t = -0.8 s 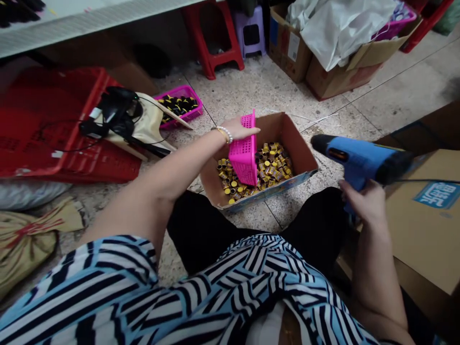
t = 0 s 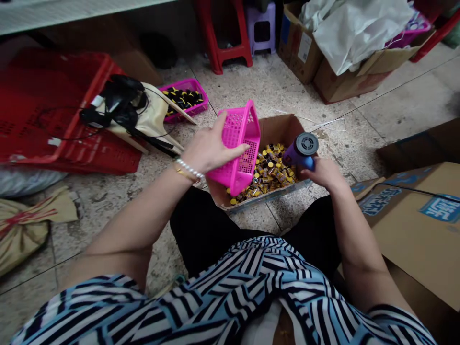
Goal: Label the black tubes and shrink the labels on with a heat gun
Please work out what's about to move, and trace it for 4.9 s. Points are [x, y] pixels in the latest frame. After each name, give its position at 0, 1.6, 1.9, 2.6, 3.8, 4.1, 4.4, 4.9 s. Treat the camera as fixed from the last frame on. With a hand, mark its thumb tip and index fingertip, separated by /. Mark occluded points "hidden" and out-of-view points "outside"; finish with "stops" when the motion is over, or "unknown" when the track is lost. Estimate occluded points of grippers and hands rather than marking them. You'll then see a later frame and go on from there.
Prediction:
blue heat gun: [302, 151] [303, 152] [295, 154] [277, 164] [263, 178] [260, 173] [286, 181] [302, 151]
open cardboard box: [264, 163] [254, 159] [250, 156] [227, 161] [251, 172] [250, 171] [250, 171] [255, 170]
batch of yellow-labelled black tubes: [269, 172] [269, 172] [269, 172] [269, 172] [238, 181] [236, 182] [241, 182] [256, 181]
left hand: [247, 150]/[228, 114] [217, 146]/[198, 137] [207, 151]/[204, 146] [177, 151]/[177, 144] [264, 228]/[264, 232] [265, 229]/[264, 232] [260, 231]/[257, 223] [273, 173]/[269, 165]
right hand: [301, 171]/[310, 166] [303, 168]/[311, 165] [295, 169]/[305, 165] [280, 177]/[290, 171] [272, 189]/[278, 184] [268, 187]/[274, 180] [297, 192]/[300, 184] [300, 169]/[310, 165]

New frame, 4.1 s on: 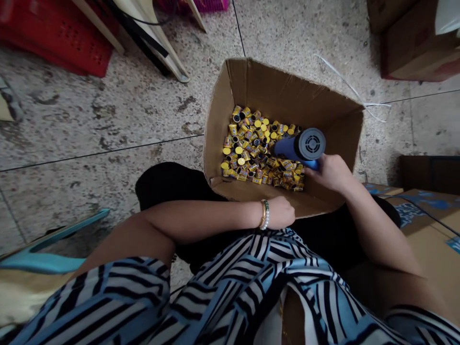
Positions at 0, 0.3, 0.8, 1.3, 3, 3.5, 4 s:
blue heat gun: [300, 148] [334, 171] [378, 138] [359, 138] [345, 139] [367, 129] [345, 141]
batch of yellow-labelled black tubes: [261, 148] [269, 150] [274, 152] [272, 153] [275, 153] [278, 152] [285, 153]
left hand: [287, 218]/[283, 221] [285, 222]/[279, 209] [310, 151]/[305, 138] [273, 144]/[269, 134] [272, 187]/[268, 190] [297, 175]/[300, 172] [263, 150]/[265, 135]
right hand: [307, 170]/[315, 162] [348, 191]/[352, 181] [363, 163]/[373, 161] [356, 163]/[364, 158] [341, 164]/[342, 161] [354, 154]/[360, 152] [342, 164]/[345, 161]

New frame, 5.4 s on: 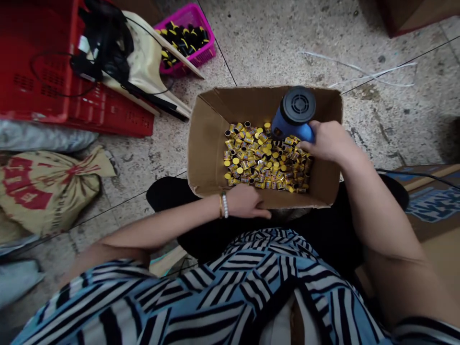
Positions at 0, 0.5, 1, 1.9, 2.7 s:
blue heat gun: [293, 116] [322, 114] [314, 111] [270, 119] [320, 105]
open cardboard box: [264, 147] [263, 148] [263, 148] [258, 149] [257, 138]
batch of yellow-labelled black tubes: [266, 158] [264, 158] [269, 160] [252, 162] hidden
left hand: [267, 210]/[254, 206] [308, 171]/[317, 163] [248, 170]/[250, 155] [226, 159]/[217, 158] unknown
right hand: [299, 146]/[309, 136] [325, 144]/[338, 135] [314, 142]/[328, 134] [272, 142]/[286, 131] [322, 137]/[333, 126]

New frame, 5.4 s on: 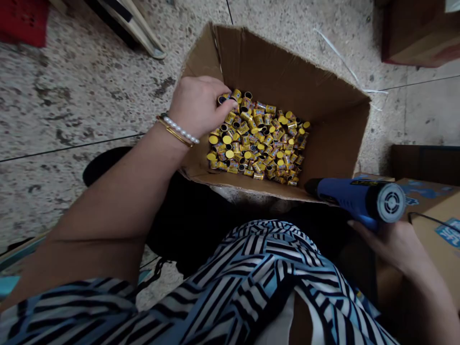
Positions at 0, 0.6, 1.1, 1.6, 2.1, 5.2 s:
blue heat gun: [359, 199] [348, 191] [339, 182] [299, 175] [295, 154] [341, 172]
left hand: [237, 105]/[236, 97] [250, 115]/[251, 109] [235, 100]/[230, 99] [234, 89]/[229, 92] [214, 70]/[211, 69] unknown
right hand: [355, 220]/[370, 225] [346, 212]/[353, 212] [337, 205]/[348, 207] [303, 196]/[311, 189] [301, 178]/[309, 169] [340, 193]/[347, 188]

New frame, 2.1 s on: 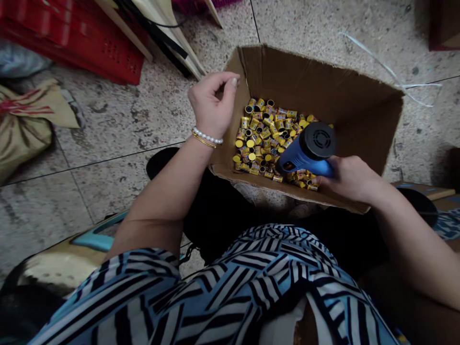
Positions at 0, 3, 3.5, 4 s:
blue heat gun: [308, 150] [362, 171] [355, 167] [346, 152]
right hand: [313, 174]/[323, 166] [360, 195]/[370, 189] [350, 189]/[365, 187] [339, 174]/[358, 171]

